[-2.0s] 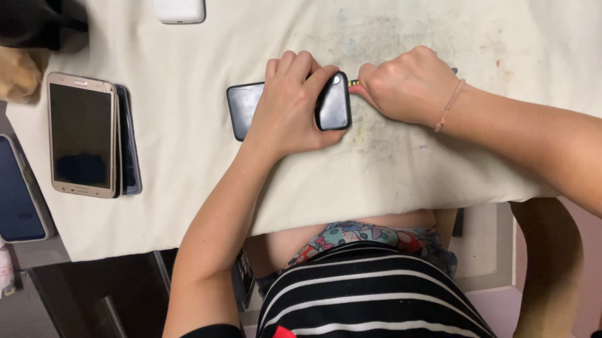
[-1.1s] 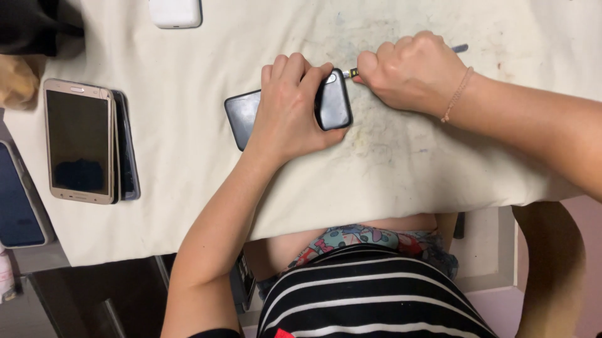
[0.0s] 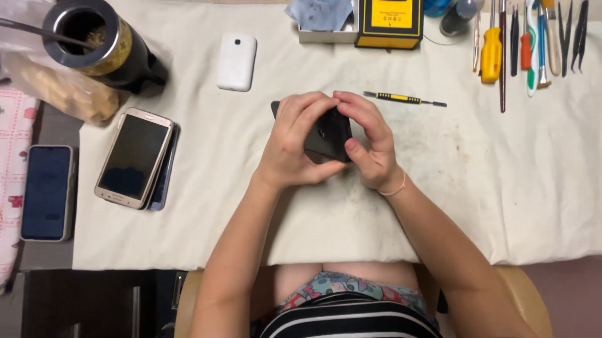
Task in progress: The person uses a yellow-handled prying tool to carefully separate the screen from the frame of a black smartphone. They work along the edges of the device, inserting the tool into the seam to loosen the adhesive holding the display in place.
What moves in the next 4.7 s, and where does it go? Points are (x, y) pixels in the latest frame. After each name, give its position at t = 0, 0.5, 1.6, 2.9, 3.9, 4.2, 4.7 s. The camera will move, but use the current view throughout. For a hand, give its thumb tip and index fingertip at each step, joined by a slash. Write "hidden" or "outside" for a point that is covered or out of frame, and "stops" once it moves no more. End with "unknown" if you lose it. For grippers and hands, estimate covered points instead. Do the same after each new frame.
black smartphone: (320, 132) (290, 141) (275, 123) (273, 129) (290, 114) (291, 117) (301, 123)
yellow and black prying tool: (403, 99) (403, 99) (403, 99) (354, 146) (318, 173) (321, 174) (333, 180)
left hand: (353, 162)/(336, 100) (316, 172)/(295, 105) (307, 127)/(250, 96) (287, 156)/(256, 127) (291, 164)/(282, 128) (295, 163)/(283, 130) (304, 169)/(291, 134)
right hand: (347, 141)/(338, 102) (302, 145)/(303, 109) (300, 137)/(295, 98) (360, 147)/(357, 116) (328, 171)/(309, 154) (327, 168)/(309, 155) (328, 172)/(312, 164)

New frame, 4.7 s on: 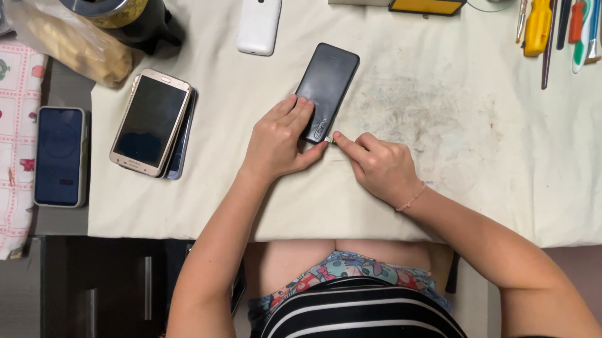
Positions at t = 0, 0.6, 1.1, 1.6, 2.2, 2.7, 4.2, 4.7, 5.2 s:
black smartphone: (325, 92) (325, 91) (326, 88) (325, 89) (328, 88) (329, 85) (328, 83) stops
yellow and black prying tool: (362, 152) (365, 149) (371, 140) (380, 129) (377, 120) (382, 117) (382, 95) (383, 88) (387, 70)
left hand: (326, 142)/(314, 103) (322, 142)/(314, 106) (326, 138)/(323, 111) (329, 139)/(325, 112) (338, 125)/(332, 69) (330, 130)/(329, 71) (329, 128)/(327, 70) (326, 125)/(325, 66) (327, 125)/(325, 66)
right hand: (352, 146)/(335, 136) (341, 138)/(347, 143) (345, 133)/(351, 147) (348, 122)/(352, 120) (350, 116)/(351, 99) (357, 116)/(356, 106) (350, 96)/(364, 104) (354, 91)/(367, 100) (355, 68)/(369, 78)

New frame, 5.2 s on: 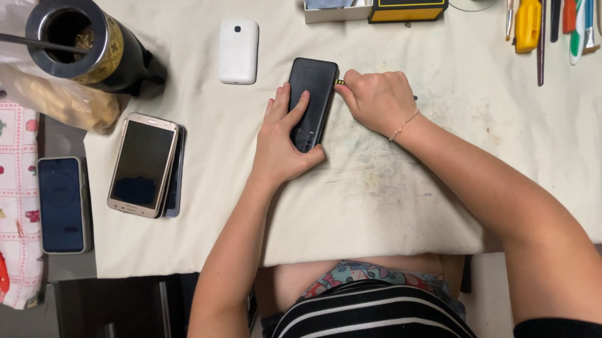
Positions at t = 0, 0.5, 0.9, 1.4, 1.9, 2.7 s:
yellow and black prying tool: (372, 89) (371, 87) (367, 87) (368, 91) (373, 107) (376, 103)
left hand: (317, 150)/(309, 90) (314, 147)/(309, 90) (313, 145)/(308, 90) (309, 150)/(303, 88) (331, 113)/(311, 77) (326, 112)/(312, 77)
right hand: (340, 86)/(357, 93) (337, 84)/(365, 100) (334, 83)/(369, 99) (337, 88)/(358, 108) (351, 102)/(366, 113) (347, 100)/(365, 106)

